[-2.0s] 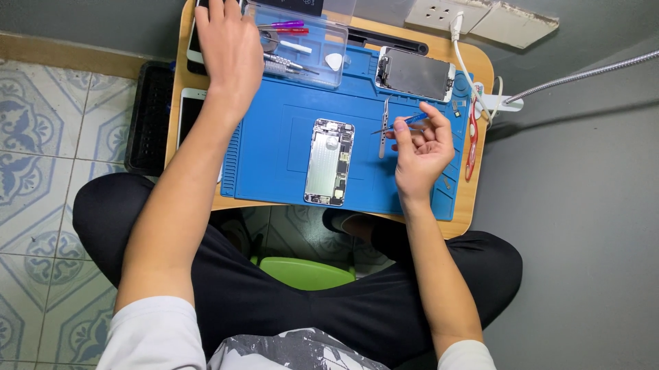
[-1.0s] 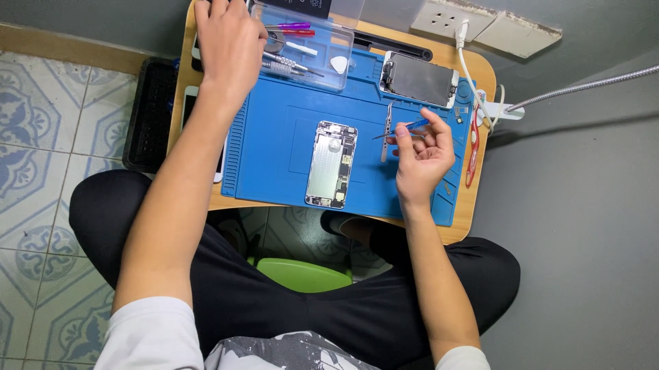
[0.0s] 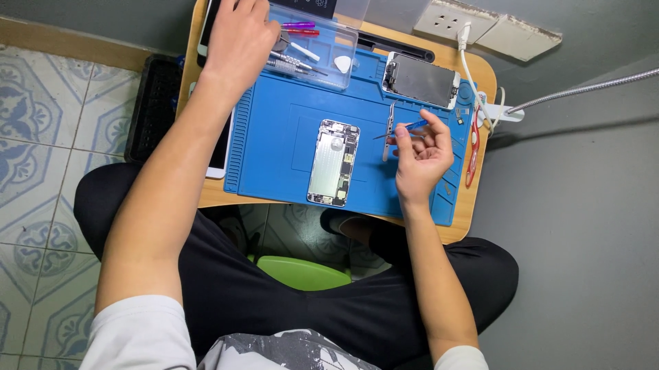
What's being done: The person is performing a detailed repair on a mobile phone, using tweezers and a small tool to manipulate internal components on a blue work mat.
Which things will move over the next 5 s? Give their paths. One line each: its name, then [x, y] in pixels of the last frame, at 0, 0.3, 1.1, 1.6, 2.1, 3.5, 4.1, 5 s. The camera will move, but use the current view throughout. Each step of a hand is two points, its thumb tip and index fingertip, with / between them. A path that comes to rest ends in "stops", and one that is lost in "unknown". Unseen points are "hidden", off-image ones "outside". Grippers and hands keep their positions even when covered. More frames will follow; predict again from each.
blue-handled screwdriver: [406, 128] [405, 128] [424, 132] [385, 145] [386, 143] [395, 146] stops
left hand: [257, 34]/[265, 31] [269, 29]/[266, 27] [333, 107]/[343, 114] [346, 135]/[355, 137] [346, 135]/[357, 134] [357, 144]/[361, 138] stops
right hand: [401, 126]/[421, 113] [400, 127]/[419, 112] [420, 125]/[417, 125] [378, 140]/[383, 144] [381, 138]/[382, 141] [392, 140]/[393, 142] stops

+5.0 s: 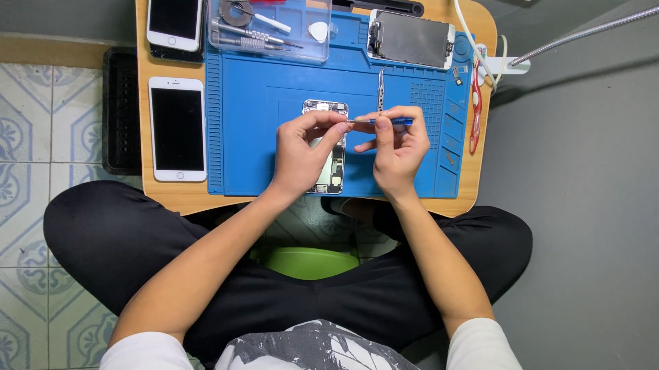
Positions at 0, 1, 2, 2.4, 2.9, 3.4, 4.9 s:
blue-handled screwdriver: [387, 121] [369, 105] [363, 105] [364, 102] [353, 105] stops
left hand: [347, 124]/[347, 117] [341, 141]/[340, 109] [342, 142]/[340, 109] [346, 142]/[339, 106] [346, 142]/[338, 106] [346, 141]/[337, 106] [345, 143]/[334, 111]
right hand: [383, 115]/[384, 117] [361, 101]/[363, 102] [355, 102]/[357, 102] [349, 100]/[358, 82] [353, 93]/[353, 85] [359, 93]/[355, 79] [352, 95]/[357, 96]

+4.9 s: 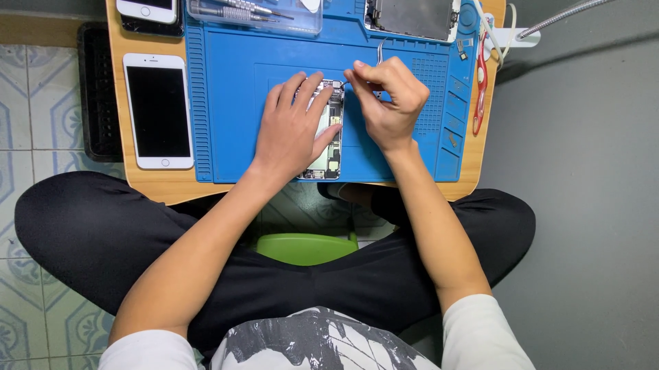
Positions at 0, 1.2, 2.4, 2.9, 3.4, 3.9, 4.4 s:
blue-handled screwdriver: [350, 83] [381, 64] [375, 61] outside outside stops
curved metal tweezers: [380, 54] [380, 54] [380, 54] [380, 54] [380, 54] [383, 68] [393, 86]
left hand: [341, 124]/[329, 89] [341, 122]/[337, 88] [336, 120]/[342, 87] [332, 122]/[334, 89] [329, 124]/[342, 88] [319, 114]/[322, 81] [309, 86]/[311, 71]
right hand: [348, 70]/[354, 71] [370, 67]/[379, 50] [371, 60]/[367, 55] outside outside [382, 68]/[391, 66] [387, 81]/[390, 64]

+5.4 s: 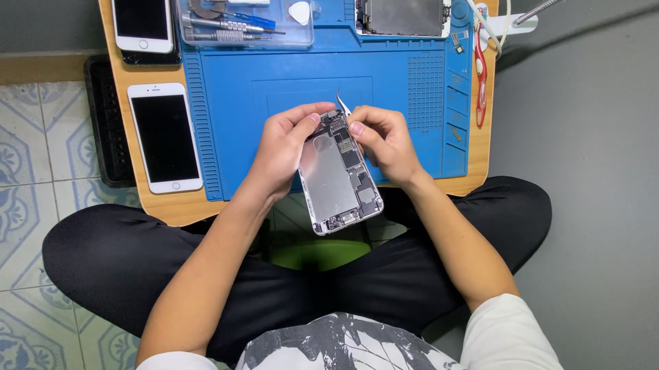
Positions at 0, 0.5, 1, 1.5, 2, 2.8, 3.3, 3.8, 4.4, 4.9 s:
opened phone chassis: [336, 173] [334, 177] [324, 146] [313, 133] [315, 133] [315, 138] [317, 133] [329, 129] [351, 129] [350, 132]
curved metal tweezers: [351, 118] [350, 121] [362, 126] [358, 116] [358, 114] [356, 118] [381, 111] [417, 75] [389, 79] [382, 76]
left hand: [316, 118]/[335, 108] [328, 117]/[333, 105] [308, 99]/[306, 81] [290, 88]/[289, 73] [290, 88]/[288, 72] [295, 91]/[292, 77] [291, 90]/[295, 75] [287, 118]/[287, 101] [332, 122]/[313, 102] [336, 120]/[323, 111]
right hand: [351, 123]/[343, 134] [345, 128]/[339, 133] [356, 109]/[341, 118] [346, 123]/[342, 130] [347, 123]/[343, 132] [346, 127]/[342, 135] [377, 105]/[372, 96] [401, 70]/[391, 68] [375, 75]/[367, 72] [367, 74]/[359, 71]

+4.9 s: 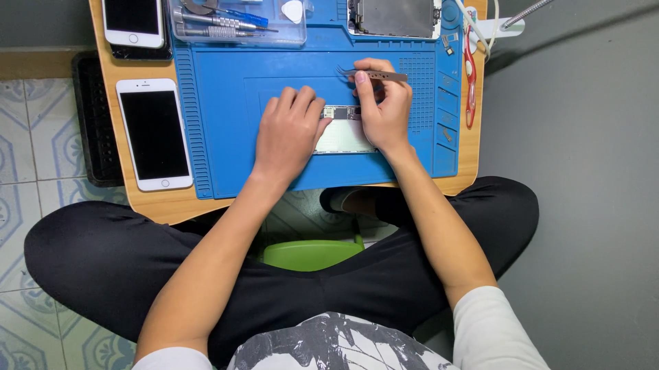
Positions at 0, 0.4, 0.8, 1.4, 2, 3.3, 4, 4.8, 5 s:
curved metal tweezers: [376, 74] [364, 64] [363, 65] [361, 65] [361, 67] [336, 114] [335, 114] [338, 121] [334, 128]
left hand: [329, 119]/[317, 109] [336, 121]/[318, 107] [338, 118]/[324, 109] [305, 113]/[297, 95] [306, 131]/[295, 109] [287, 106]/[288, 103] [295, 102]/[290, 105] [294, 102]/[291, 103] [287, 100]/[289, 102]
right hand: [361, 72]/[353, 70] [350, 61]/[348, 55] [349, 62]/[346, 57] [348, 62]/[344, 58] [347, 66]/[344, 59] [316, 117]/[312, 115] [315, 116]/[313, 116] [323, 118]/[320, 117] [316, 124]/[314, 124]

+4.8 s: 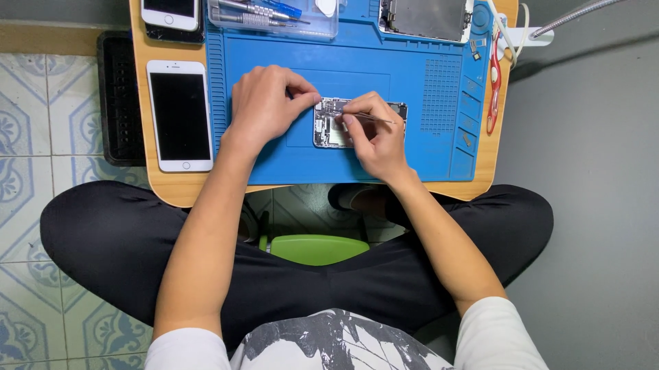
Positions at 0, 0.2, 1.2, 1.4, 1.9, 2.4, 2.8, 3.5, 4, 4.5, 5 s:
curved metal tweezers: [364, 117] [359, 123] [356, 141] [352, 142] [350, 141] [349, 140] [349, 141] [349, 141] [348, 142] [381, 121] [432, 64]
left hand: [319, 95]/[316, 96] [313, 92]/[314, 95] [324, 150]/[323, 98] stops
right hand: [348, 113]/[346, 111] [342, 118]/[340, 118] [338, 129]/[337, 128] [336, 130]/[334, 128] [336, 128]/[333, 127] [334, 128]/[332, 127] [334, 128]/[331, 127] [335, 128]/[331, 127] [335, 128]/[332, 127] [361, 110]/[363, 106] [430, 70]/[423, 62]

